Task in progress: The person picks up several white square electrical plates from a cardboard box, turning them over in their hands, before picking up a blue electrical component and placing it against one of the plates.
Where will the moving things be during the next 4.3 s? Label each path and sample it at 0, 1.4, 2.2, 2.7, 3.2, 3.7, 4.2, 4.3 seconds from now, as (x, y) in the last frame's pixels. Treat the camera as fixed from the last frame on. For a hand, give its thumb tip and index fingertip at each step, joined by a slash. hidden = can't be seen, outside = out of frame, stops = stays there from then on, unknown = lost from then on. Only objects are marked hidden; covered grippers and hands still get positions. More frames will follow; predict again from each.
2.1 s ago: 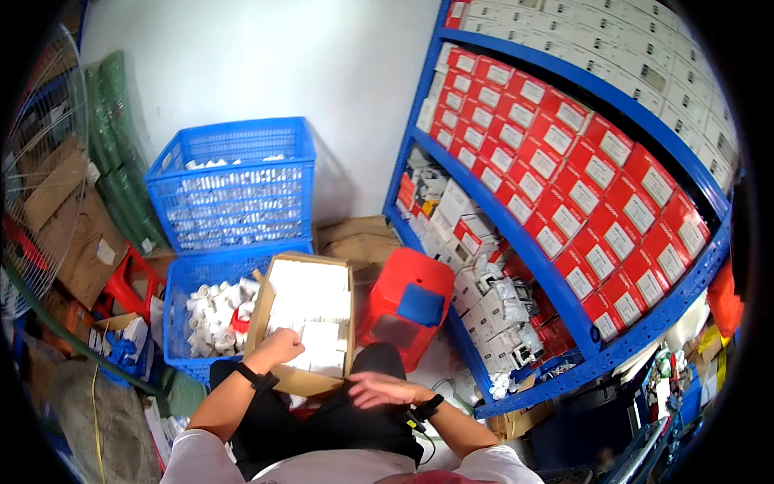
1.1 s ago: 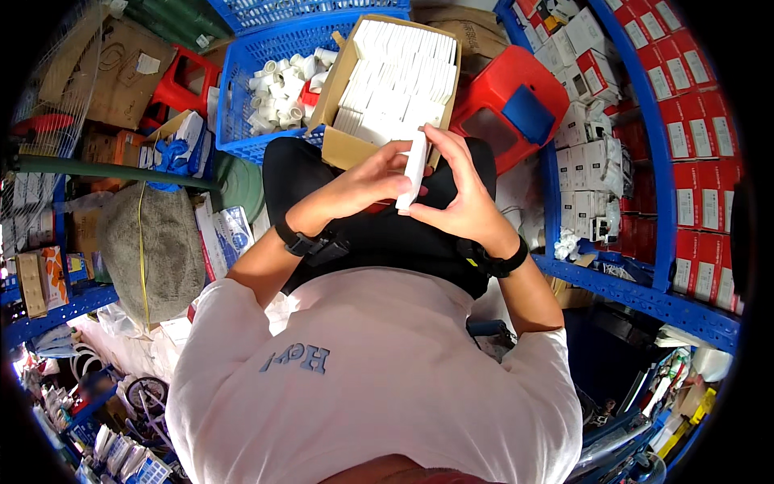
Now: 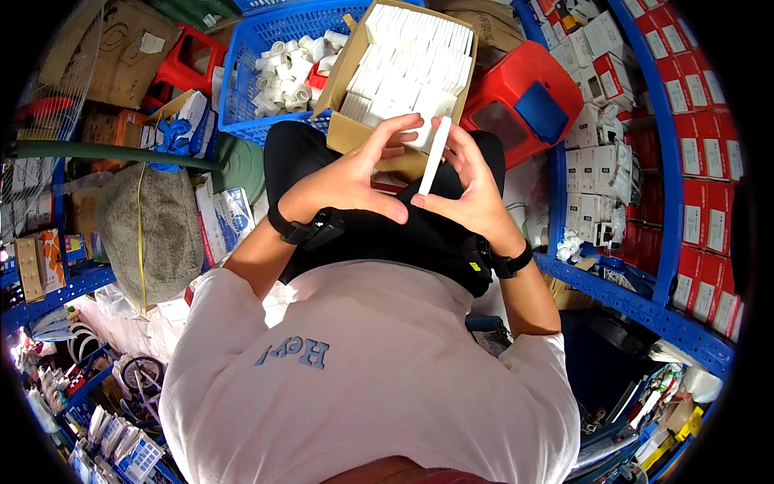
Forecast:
white square electrical plate: (434, 156) (394, 57) hidden hidden hidden hidden hidden hidden
white square electrical plate: hidden (419, 136) (419, 136) (419, 136) (419, 133) (445, 142) (435, 227) (441, 228)
left hand: (405, 220)/(415, 118) (392, 79)/(396, 41) (389, 72)/(398, 58) (404, 79)/(404, 61) (407, 121)/(410, 117) (424, 122)/(424, 122) (430, 200)/(433, 199) (436, 204)/(448, 196)
right hand: (418, 202)/(442, 121) (459, 172)/(441, 179) unknown

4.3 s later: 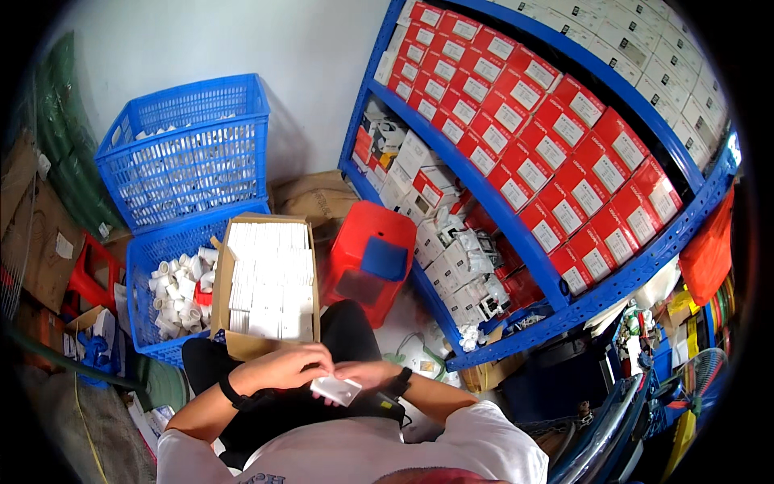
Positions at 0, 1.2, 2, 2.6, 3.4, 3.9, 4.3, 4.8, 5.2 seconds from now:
white square electrical plate: (335, 390) (294, 359) (301, 365) (264, 314) (240, 268) (259, 266) hidden hidden hidden
left hand: (325, 375)/(330, 366) (315, 399)/(297, 332) (314, 404)/(297, 349) (269, 337)/(254, 299) (254, 287)/(231, 253) (262, 287)/(252, 248) (265, 283)/(261, 258) (268, 288)/(263, 277) (267, 286)/(259, 280)
right hand: (334, 374)/(313, 381) (313, 386)/(301, 330) (308, 393)/(303, 334) (349, 400)/(385, 421) (348, 396)/(375, 421) (354, 399)/(375, 425) (356, 401)/(380, 425) (349, 384)/(372, 409) (345, 393)/(372, 413)

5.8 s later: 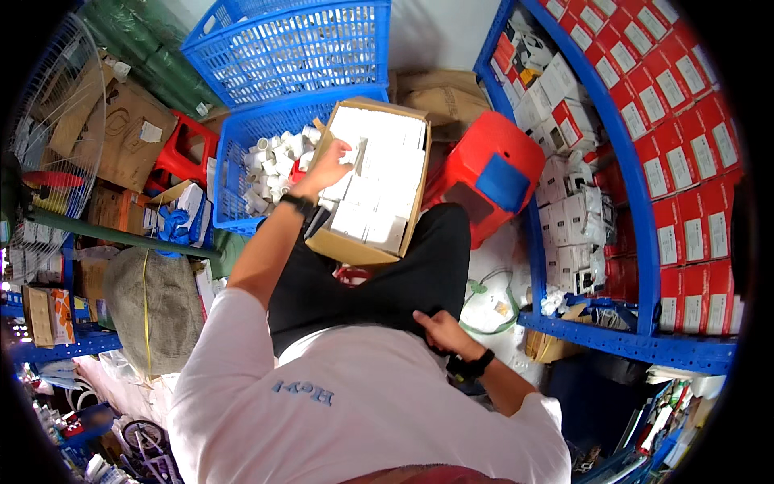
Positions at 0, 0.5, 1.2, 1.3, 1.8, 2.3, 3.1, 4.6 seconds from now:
left hand: (351, 165)/(348, 150) (323, 215)/(311, 191) (318, 213)/(314, 197) (318, 213)/(317, 197) (320, 212)/(319, 198) (317, 211)/(317, 199) (316, 210)/(314, 199) (336, 200)/(331, 189)
right hand: (416, 311)/(432, 342) (406, 311)/(423, 341) (415, 315)/(417, 327) (411, 309)/(420, 333) (422, 324)/(418, 322) (408, 313)/(427, 342) (412, 314)/(429, 343) (429, 290)/(440, 283)

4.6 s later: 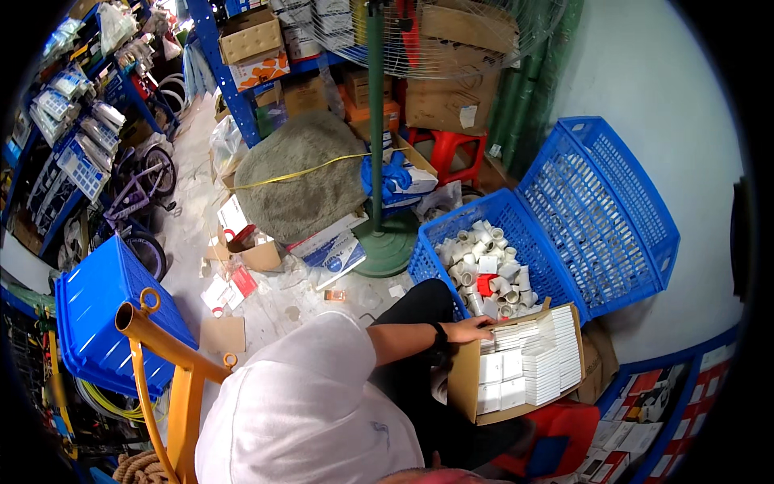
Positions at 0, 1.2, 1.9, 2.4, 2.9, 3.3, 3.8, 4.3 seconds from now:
white square electrical plate: hidden hidden (515, 360) (516, 378) (501, 384) (517, 408) (504, 402) (487, 394)
left hand: (492, 337)/(496, 324) (496, 357)/(508, 351) (527, 347)/(525, 346) (531, 377)/(534, 373) (523, 383)/(527, 380) (520, 385)/(535, 365) (465, 432)/(531, 388) (472, 416)/(521, 373)
right hand: (441, 445)/(445, 447) (512, 419)/(514, 413) (547, 412)/(545, 401) (555, 380)/(540, 371) (525, 385)/(492, 372) (505, 417)/(535, 395) (488, 413)/(511, 401) (505, 418)/(498, 396)

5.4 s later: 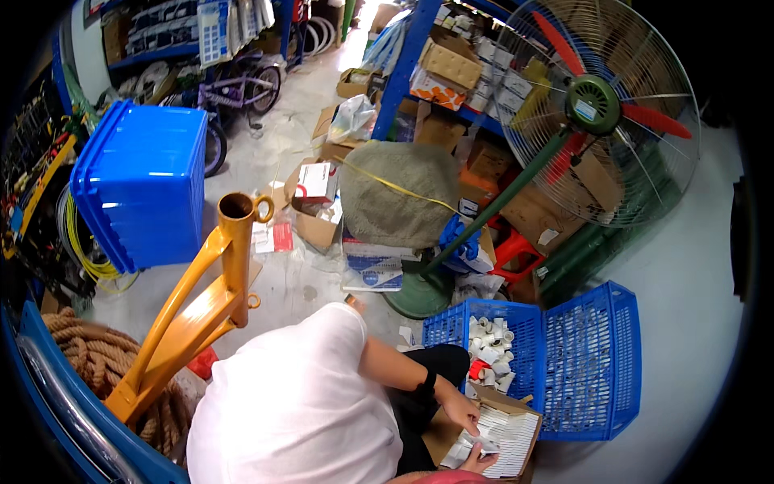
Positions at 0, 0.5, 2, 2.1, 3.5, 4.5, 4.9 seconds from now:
white square electrical plate: (479, 444) (472, 453) (488, 415) (487, 415) hidden hidden hidden
white square electrical plate: hidden hidden hidden hidden hidden (480, 417) (457, 436)
left hand: (473, 437)/(465, 429) (464, 444)/(462, 436) (504, 418)/(500, 413) (501, 421)/(498, 414) (474, 428)/(480, 417) (482, 408)/(494, 403) (454, 414)/(465, 409)
right hand: (477, 445)/(498, 446) (460, 449)/(489, 454) (392, 468)/(366, 476) (392, 467)/(366, 477) (398, 466)/(371, 478) (405, 468)/(405, 469) (436, 444)/(483, 449)

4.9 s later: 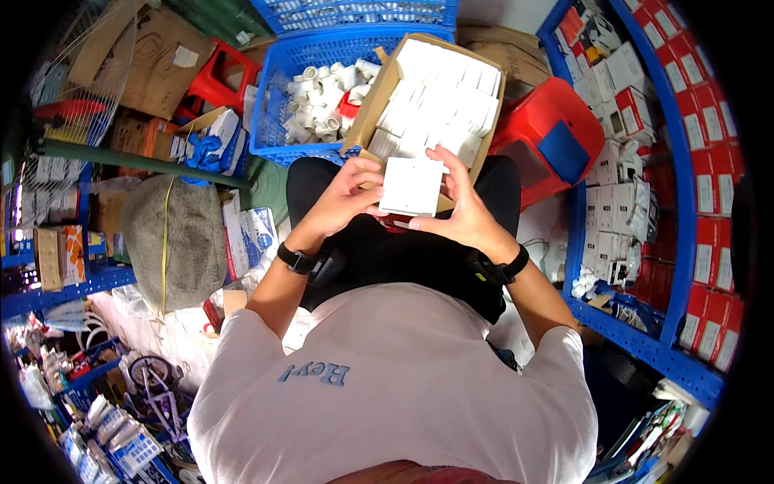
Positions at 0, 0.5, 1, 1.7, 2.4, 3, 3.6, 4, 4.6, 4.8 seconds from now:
open cardboard box of white plates: (433, 111) (433, 111) (429, 123) (436, 122) (440, 126) (441, 126) (442, 127) (440, 126) stops
white square electrical plate: (411, 188) (431, 178) (459, 164) (447, 143) (432, 86) (411, 90) (412, 81) hidden hidden hidden
left hand: (379, 189)/(376, 169) (396, 189)/(396, 167) (377, 148)/(364, 132) (387, 148)/(374, 134) (400, 147)/(384, 134) (400, 147)/(385, 135) (402, 148)/(385, 135) (400, 148)/(383, 135) (397, 146)/(381, 133) (395, 145)/(379, 132)
right hand: (416, 229)/(438, 150) (417, 213)/(456, 139) (453, 170)/(474, 139) (442, 162)/(446, 128) (420, 113)/(422, 80) (406, 105)/(413, 73) (402, 101)/(407, 71) (409, 98)/(416, 72) (426, 167)/(419, 131) (428, 167)/(415, 127)

